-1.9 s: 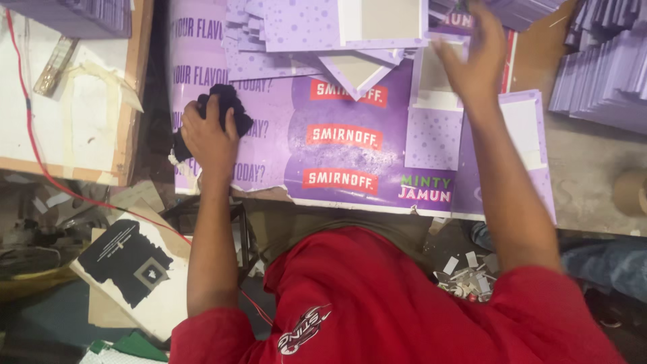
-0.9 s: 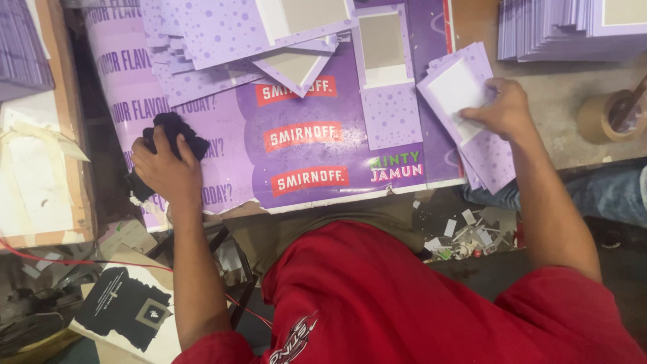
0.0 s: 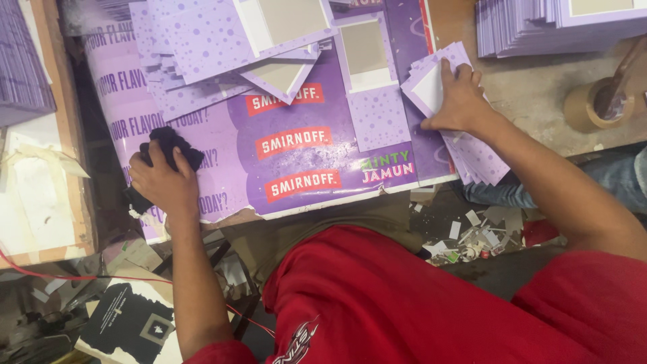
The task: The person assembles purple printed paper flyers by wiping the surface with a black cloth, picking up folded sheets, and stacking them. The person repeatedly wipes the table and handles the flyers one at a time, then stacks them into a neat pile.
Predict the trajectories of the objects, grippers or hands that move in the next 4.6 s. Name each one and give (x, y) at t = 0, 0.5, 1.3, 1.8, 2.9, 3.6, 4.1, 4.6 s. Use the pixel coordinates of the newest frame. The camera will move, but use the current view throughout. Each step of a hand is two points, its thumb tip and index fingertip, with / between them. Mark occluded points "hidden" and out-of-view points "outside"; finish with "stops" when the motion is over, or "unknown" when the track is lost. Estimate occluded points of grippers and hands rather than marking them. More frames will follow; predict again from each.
black cloth: (167, 157) (164, 154) (165, 160) (165, 160) (161, 171) (71, 181) (147, 162) (141, 169)
purple dotted flyer: (457, 119) (473, 117) (477, 116) (478, 124) (286, 147) (278, 148) (260, 157) (246, 30)
left hand: (177, 149)/(152, 140) (176, 150)/(153, 140) (428, 110)/(422, 77) (440, 98)/(421, 68) (203, 168)/(167, 145) (85, 163)/(65, 160) (172, 152)/(156, 143) (160, 156)/(139, 144)
right hand: (423, 129)/(449, 60) (451, 103)/(452, 51) (427, 119)/(461, 64) (424, 129)/(461, 63) (341, 153)/(338, 148) (336, 166)/(323, 162) (321, 177)/(315, 171) (318, 3)/outside

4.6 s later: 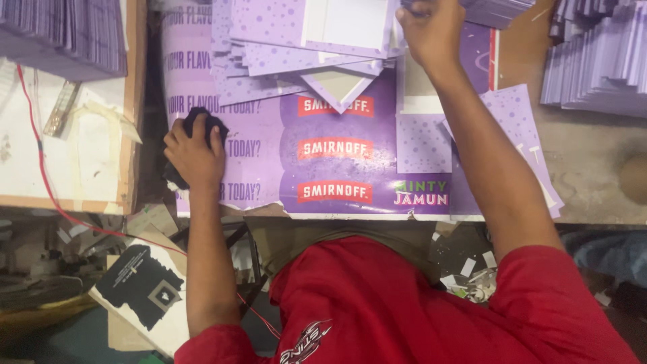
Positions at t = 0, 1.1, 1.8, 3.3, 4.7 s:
black cloth: (195, 136) (226, 136) (203, 143) (238, 167) (350, 150)
purple dotted flyer: (516, 147) (356, 170) (330, 154) (314, 29) (314, 29)
purple dotted flyer: hidden (528, 158) (528, 158) (532, 167) (313, 155)
left hand: (214, 129)/(199, 113) (260, 125)/(229, 107) (205, 138)/(194, 121) (514, 121)/(498, 85) (388, 178)/(387, 164)
right hand: (399, 17)/(407, 11) (409, 186)/(402, 178) (391, 168)/(388, 165) (530, 224)/(557, 226) (379, 180)/(375, 173)

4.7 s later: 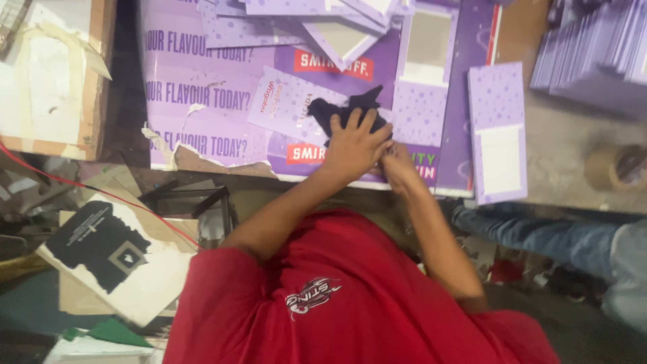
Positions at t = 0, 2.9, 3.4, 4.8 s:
black cloth: (349, 114) (213, 119) (225, 110) (204, 96)
purple dotted flyer: (311, 114) (362, 7) (362, 7) hidden
purple dotted flyer: (499, 131) (542, 149) (349, 151) (309, 66)
right hand: (373, 150)/(369, 144) (553, 201)/(575, 201) (398, 171)/(400, 162) (390, 84)/(403, 86)

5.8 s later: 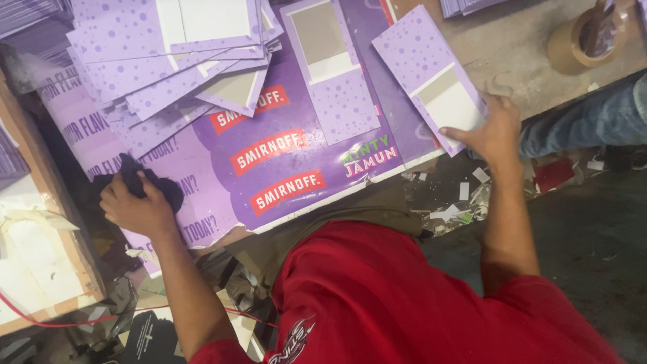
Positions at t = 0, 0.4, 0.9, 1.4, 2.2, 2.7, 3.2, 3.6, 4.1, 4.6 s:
black cloth: (142, 187) (143, 181) (146, 200) (220, 173) (181, 213) (129, 184) (122, 196) (135, 192) (137, 187) (157, 214)
purple dotted flyer: (430, 81) (430, 79) (450, 62) (244, 199) (250, 212) (225, 213) (131, 88) (153, 74) stops
purple dotted flyer: hidden hidden (402, 96) (402, 96) (402, 96) (402, 96) (402, 96) (419, 79) (399, 94) (358, 138)
left hand: (143, 176)/(122, 174) (143, 175)/(120, 173) (134, 191)/(112, 188) (236, 182)/(218, 161) (233, 217)/(204, 221) (172, 187)/(145, 173) (160, 192)/(133, 183) (166, 180)/(141, 180) (168, 181)/(140, 176) (151, 210)/(130, 210)
right hand: (446, 137)/(481, 96) (439, 150)/(475, 99) (469, 140)/(461, 124) (311, 199)/(281, 188) (309, 178)/(303, 163) (306, 173)/(295, 160) (249, 42)/(233, 30) (422, 126)/(463, 67) (403, 146)/(447, 90) (404, 163)/(393, 136)

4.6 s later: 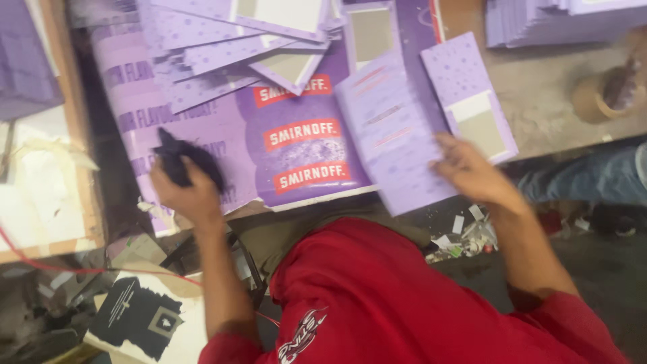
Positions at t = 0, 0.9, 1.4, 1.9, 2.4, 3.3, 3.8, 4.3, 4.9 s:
black cloth: (187, 164) (97, 152) (183, 162) (171, 167) (173, 163) (174, 167) (187, 177) stops
purple dotted flyer: (394, 133) (278, 162) (275, 166) (255, 10) stops
purple dotted flyer: (372, 45) (372, 45) (372, 45) (372, 45) (382, 75) (368, 78) (375, 84) (380, 86) (399, 83)
left hand: (184, 157)/(164, 152) (111, 150)/(79, 149) (199, 157)/(181, 147) (187, 163)/(162, 153) (188, 160)/(162, 150) (196, 159)/(167, 155) (345, 147)/(328, 130) (380, 124)/(375, 127) (401, 124)/(385, 107)
right hand: (433, 166)/(425, 140) (336, 157)/(324, 152) (315, 172)/(308, 166) outside (356, 132)/(400, 75) (351, 127)/(395, 73) (377, 126)/(398, 92) (391, 103)/(397, 111) (402, 104)/(398, 106)

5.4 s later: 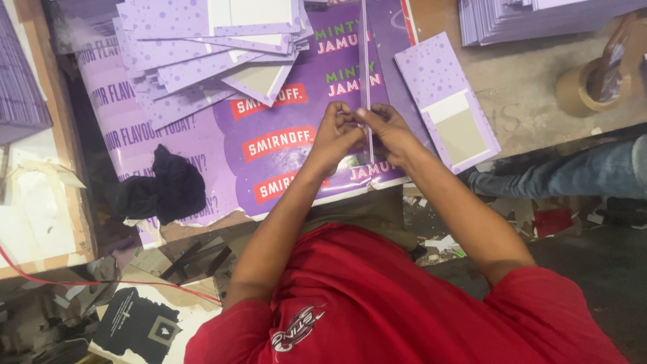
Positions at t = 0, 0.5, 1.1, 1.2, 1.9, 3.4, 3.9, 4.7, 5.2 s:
black cloth: (165, 190) (165, 190) (165, 190) (165, 190) (145, 212) (204, 188) (140, 208) (211, 193) (287, 183)
purple dotted flyer: (366, 86) (365, 83) (356, 95) (357, 98) (286, 173) (233, 199) (209, 55) stops
purple dotted flyer: hidden (367, 84) (371, 91) (378, 91) (391, 105) (391, 105) (391, 105) (381, 161) (243, 170)
left hand: (364, 130)/(351, 110) (365, 131)/(350, 107) (364, 133)/(352, 105) (356, 129)/(343, 105) (188, 167)/(150, 151) (204, 181)/(190, 171) (130, 197)/(115, 202) (203, 201)/(182, 194) (299, 182)/(284, 166)
right hand: (360, 108)/(370, 105) (360, 111)/(372, 105) (366, 128)/(381, 103) (377, 127)/(385, 103) (335, 144)/(331, 142) (301, 186)/(292, 186) (317, 15)/outside (424, 220)/(422, 205) (312, 173)/(309, 169)

